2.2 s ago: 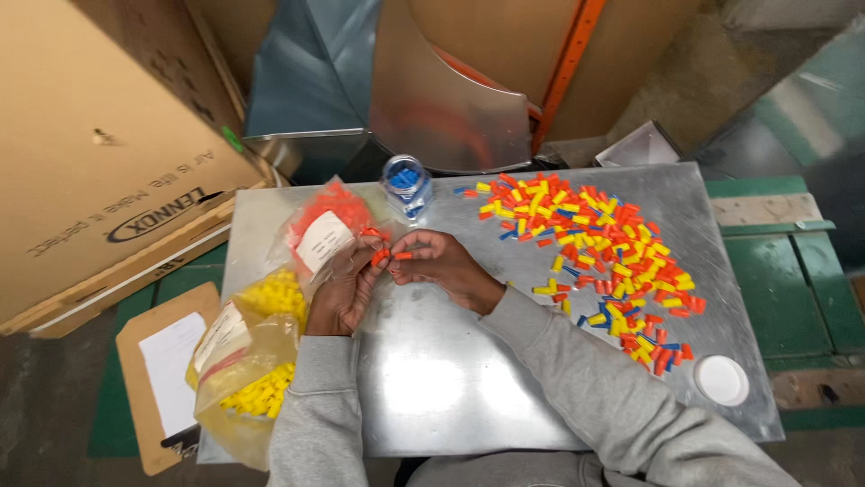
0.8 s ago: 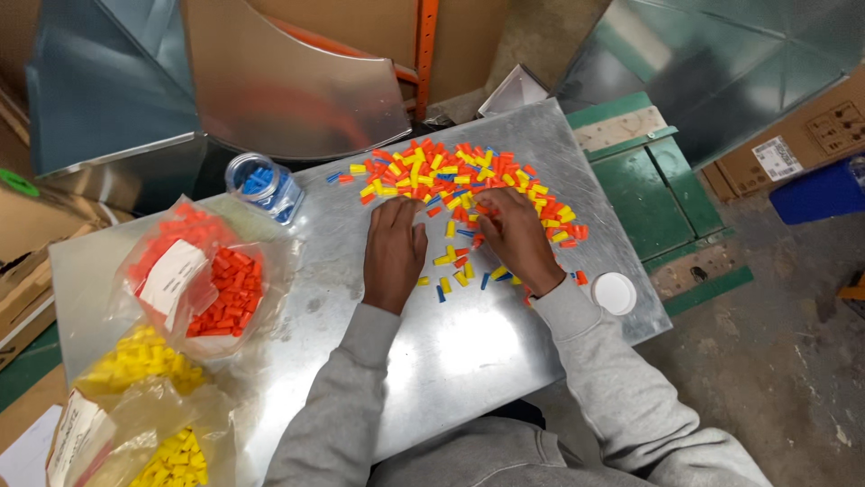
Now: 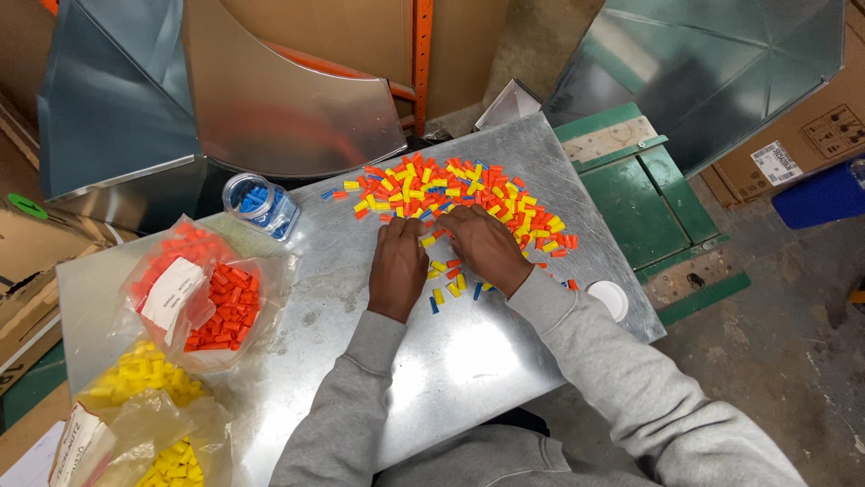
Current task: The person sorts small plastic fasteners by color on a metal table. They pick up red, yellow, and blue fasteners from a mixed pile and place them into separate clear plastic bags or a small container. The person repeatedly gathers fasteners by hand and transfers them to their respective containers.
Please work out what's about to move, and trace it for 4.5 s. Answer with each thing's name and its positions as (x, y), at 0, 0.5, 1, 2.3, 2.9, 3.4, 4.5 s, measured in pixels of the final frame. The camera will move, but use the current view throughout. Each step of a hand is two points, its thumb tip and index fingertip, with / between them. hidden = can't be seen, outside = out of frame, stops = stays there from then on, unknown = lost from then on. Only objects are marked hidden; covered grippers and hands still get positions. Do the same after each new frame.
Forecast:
handful of red fasteners: hidden (454, 231) (503, 235) (338, 298) (211, 296) hidden hidden
few yellow fasteners: hidden hidden hidden hidden hidden (385, 315) (330, 416)
left hand: (421, 249)/(425, 229) (437, 248)/(439, 231) (458, 274)/(468, 265) (296, 301)/(290, 288) (183, 323)/(168, 291) (356, 333)/(365, 300) (323, 427)/(322, 417)
right hand: (455, 240)/(435, 220) (457, 238)/(442, 233) (508, 233)/(495, 226) (339, 291)/(337, 284) (207, 301)/(208, 259) (409, 335)/(388, 321) (355, 407)/(347, 406)

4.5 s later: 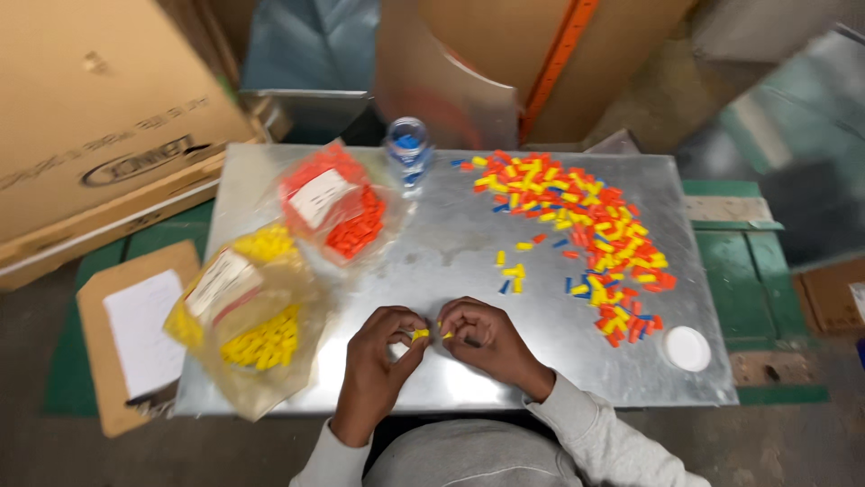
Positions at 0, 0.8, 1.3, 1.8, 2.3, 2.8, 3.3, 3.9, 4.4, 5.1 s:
few yellow fasteners: hidden hidden hidden (524, 278) (513, 271) (323, 322) hidden hidden hidden hidden
few blue fasteners: hidden hidden hidden hidden hidden hidden hidden (573, 284) (552, 282) (456, 137)
left hand: (425, 338)/(427, 330) (296, 361)/(295, 337) (484, 277)/(497, 259) (504, 270)/(508, 268) (440, 308)/(438, 298) (272, 364)/(272, 347) (372, 344)/(378, 331) (449, 265)/(452, 263) (501, 201)/(502, 197) (429, 131)/(427, 124)
right hand: (446, 338)/(443, 333) (365, 335)/(344, 324) (525, 288)/(513, 261) (527, 286)/(520, 268) (509, 283)/(505, 277) (319, 350)/(319, 342) (396, 309)/(376, 301) (573, 292)/(575, 276) (557, 294)/(556, 275) (461, 154)/(467, 127)

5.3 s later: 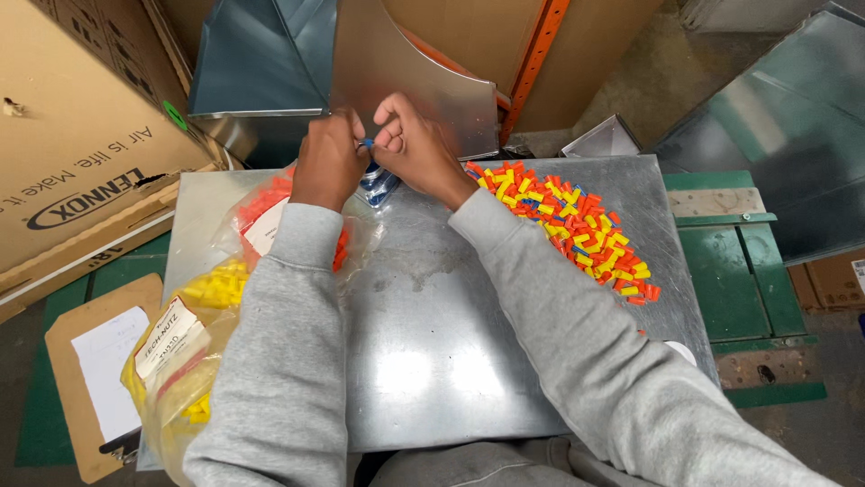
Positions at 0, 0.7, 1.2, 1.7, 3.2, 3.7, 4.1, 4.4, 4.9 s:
clear jar of blue fasteners: (376, 185) (379, 176) (418, 263) hidden (384, 291) stops
white round lid: (681, 352) (681, 352) (681, 352) (681, 352) (654, 305) (657, 290) (636, 187) stops
left hand: (360, 152)/(356, 144) (385, 195)/(370, 141) (415, 287)/(418, 233) (447, 307)/(455, 255) (575, 354)/(580, 327) (570, 354)/(576, 331) (569, 351)/(577, 326) (575, 352)/(582, 330) (552, 343)/(579, 321)
right hand: (380, 151)/(383, 120) (473, 290)/(472, 274) (552, 323)/(547, 309) (537, 338)/(526, 323) (658, 337)/(657, 317) (674, 290)/(687, 278) (656, 178)/(666, 173) (667, 214)/(677, 208) (583, 395)/(593, 348)

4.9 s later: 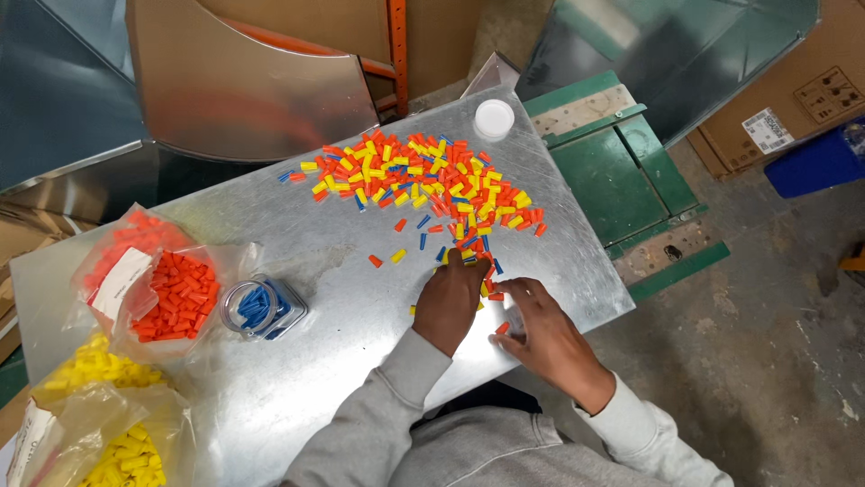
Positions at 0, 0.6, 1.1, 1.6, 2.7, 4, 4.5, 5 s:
handful of red fasteners: hidden hidden (367, 349) (197, 368) hidden hidden hidden hidden
handful of red fasteners: hidden hidden hidden hidden hidden (477, 276) (478, 276) (527, 294)
left hand: (465, 298)/(482, 269) (464, 287)/(478, 259) (373, 363)/(373, 347) (213, 369)/(197, 363) (133, 346)/(88, 310) (387, 272)/(386, 268) (390, 277)/(383, 276) (494, 279)/(479, 241)
right hand: (495, 339)/(492, 291) (493, 301)/(487, 286) (493, 306)/(488, 294) (495, 305)/(476, 298) (143, 299)/(119, 304) (485, 279)/(474, 271) (482, 273)/(475, 272) (542, 279)/(518, 273)

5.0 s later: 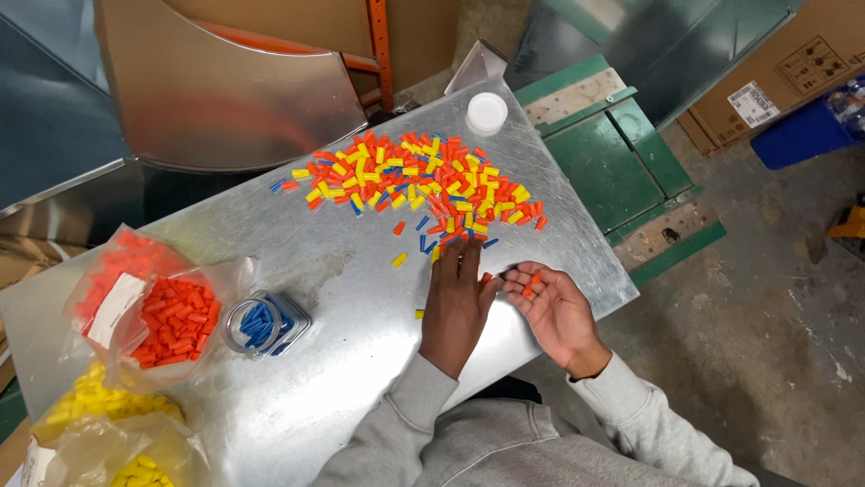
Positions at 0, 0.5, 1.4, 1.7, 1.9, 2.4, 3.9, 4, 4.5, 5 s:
left hand: (498, 275)/(481, 237) (484, 279)/(488, 258) (470, 277)/(474, 257) (511, 282)/(515, 251) (480, 263)/(488, 235) (484, 277)/(494, 261) (141, 342)/(95, 315) (155, 336)/(110, 308) (376, 281)/(381, 260) (438, 223)/(454, 195)
right hand: (545, 270)/(520, 265) (535, 282)/(519, 273) (524, 287)/(509, 271) (541, 272)/(510, 263) (548, 271)/(516, 265) (540, 278)/(516, 270) (161, 293)/(158, 274) (192, 285)/(171, 270) (443, 261)/(428, 256) (468, 244)/(459, 210)

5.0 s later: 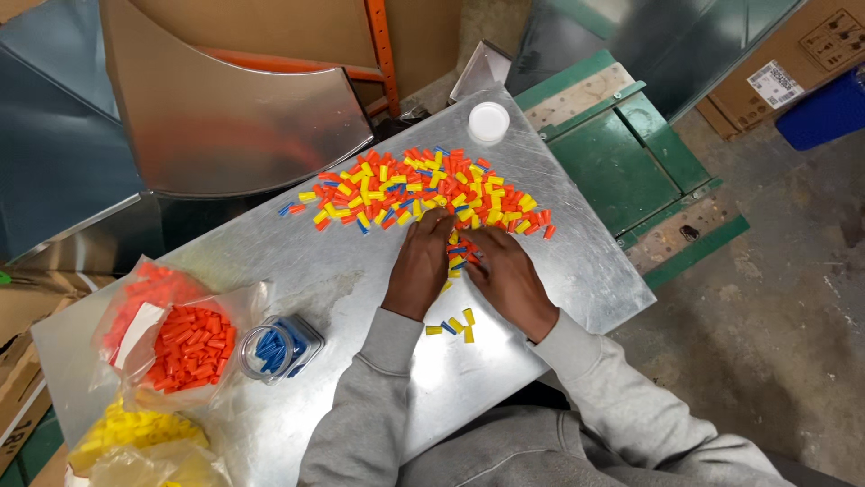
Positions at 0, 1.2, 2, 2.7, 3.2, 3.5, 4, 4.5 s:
clear bag of red fasteners: (168, 337) (168, 337) (168, 337) (155, 339) (146, 311) (35, 308) (35, 289) (138, 331)
handful of red fasteners: hidden (480, 261) (341, 278) hidden hidden hidden hidden hidden
left hand: (440, 242)/(455, 213) (437, 254)/(446, 240) (259, 371)/(263, 354) (191, 403)/(186, 397) (88, 380)/(96, 374) outside outside (138, 398)/(148, 380)
right hand: (471, 263)/(460, 228) (486, 251)/(473, 241) (334, 257)/(311, 263) (191, 317)/(164, 306) (170, 276)/(171, 270) (53, 241)/(76, 245) (83, 231)/(84, 230) (199, 246)/(191, 272)

